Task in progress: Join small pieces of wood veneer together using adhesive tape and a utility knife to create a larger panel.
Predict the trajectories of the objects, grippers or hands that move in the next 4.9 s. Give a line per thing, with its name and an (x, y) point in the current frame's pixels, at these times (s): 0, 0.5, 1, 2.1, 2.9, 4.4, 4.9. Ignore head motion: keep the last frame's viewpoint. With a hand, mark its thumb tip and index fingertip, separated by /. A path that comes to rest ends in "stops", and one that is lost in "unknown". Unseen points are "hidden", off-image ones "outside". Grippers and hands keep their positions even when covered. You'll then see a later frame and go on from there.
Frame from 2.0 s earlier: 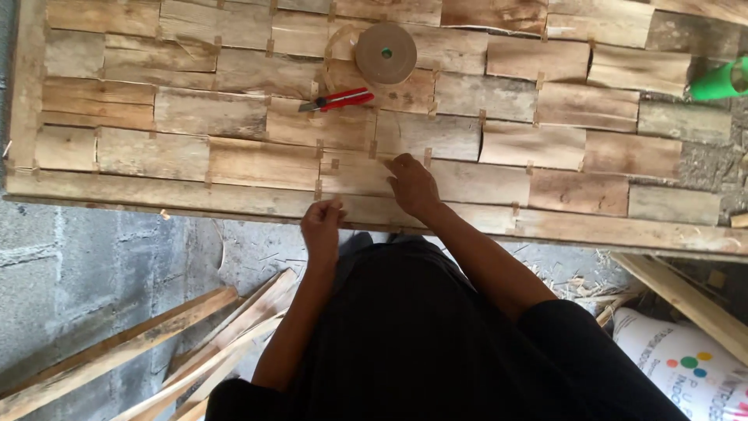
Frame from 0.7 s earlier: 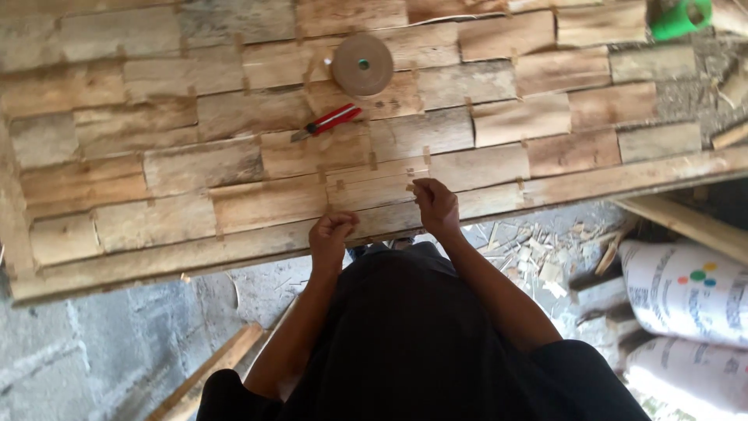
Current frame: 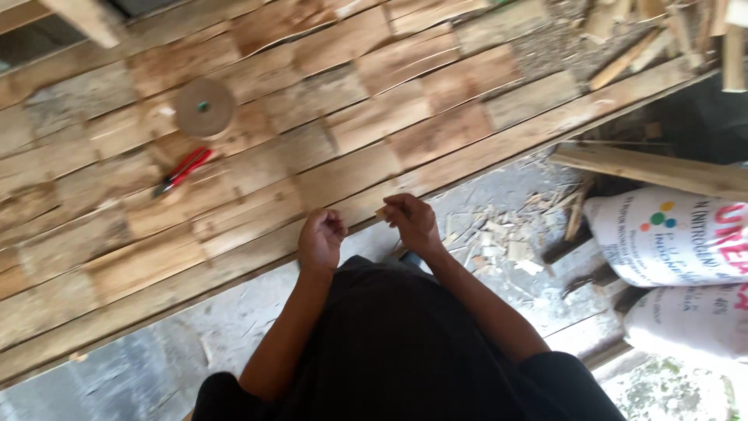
small strip of brown paper tape: (383, 212) (471, 152) (502, 106) (523, 19) (505, 19) (521, 11) (522, 10)
left hand: (322, 213)/(327, 216) (428, 159)/(425, 176) (500, 103)/(481, 108) (521, 26)/(512, 35) (500, 21)/(483, 42) (514, 15)/(506, 15) (512, 11)/(509, 17)
right hand: (390, 208)/(385, 202) (478, 150)/(474, 145) (505, 101)/(504, 95) (528, 19)/(527, 27) (513, 9)/(515, 18) (527, 12)/(527, 10) (533, 1)/(529, 6)

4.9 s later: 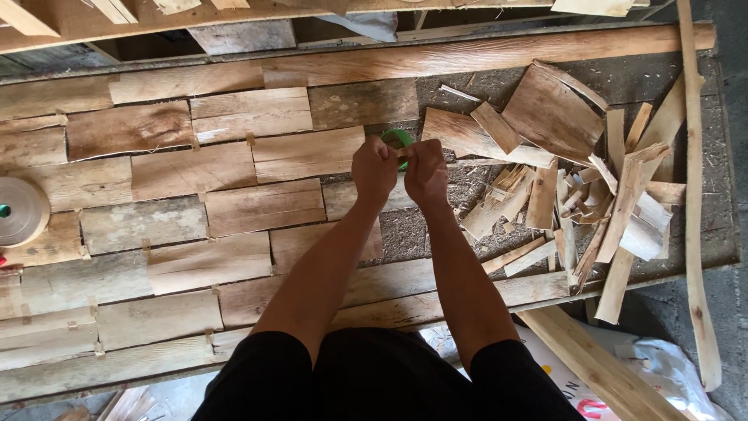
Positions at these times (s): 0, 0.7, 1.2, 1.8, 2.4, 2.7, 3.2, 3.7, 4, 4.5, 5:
small strip of brown paper tape: (401, 153) (369, 154) (345, 154) (296, 140) (291, 128) (292, 129) (290, 127) (294, 122) stops
small strip of brown paper tape: hidden hidden hidden hidden hidden hidden hidden hidden (304, 157) (331, 178) (357, 174)
left hand: (394, 148)/(385, 158) (390, 151)/(385, 157) (347, 154)/(335, 167) (292, 156)/(283, 168) (300, 164)/(301, 158) (305, 168)/(302, 163) (304, 167)/(301, 161) (292, 155)/(287, 142) (292, 150)/(299, 153) (309, 161)/(328, 172) (345, 166)/(351, 166)
right hand: (413, 148)/(410, 151) (405, 145)/(409, 142) (350, 150)/(359, 144) (302, 124)/(307, 122) (290, 123)/(295, 121) (288, 123)/(293, 120) (285, 116)/(298, 114) (293, 124)/(289, 108) (310, 145)/(310, 141) (333, 177)/(336, 175) (362, 180)/(364, 185)

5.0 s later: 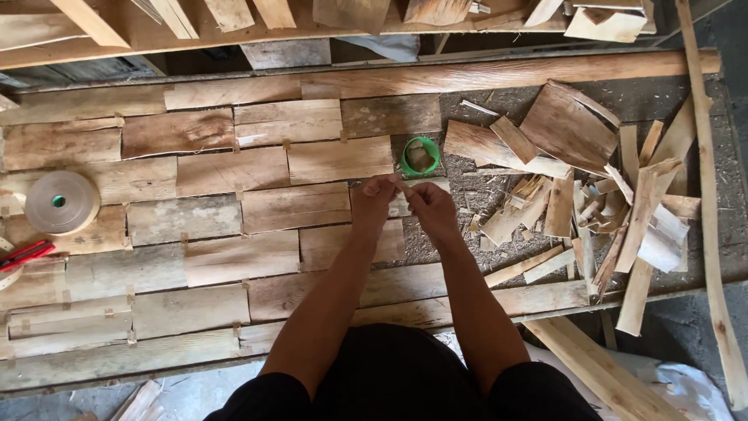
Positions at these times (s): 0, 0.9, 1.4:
small strip of brown paper tape: (402, 186) (416, 172) (417, 164)
left hand: (392, 179)/(396, 179) (411, 170)/(411, 169) (412, 164)/(394, 152)
right hand: (408, 192)/(408, 197) (420, 175)/(419, 179) (421, 166)/(426, 174)

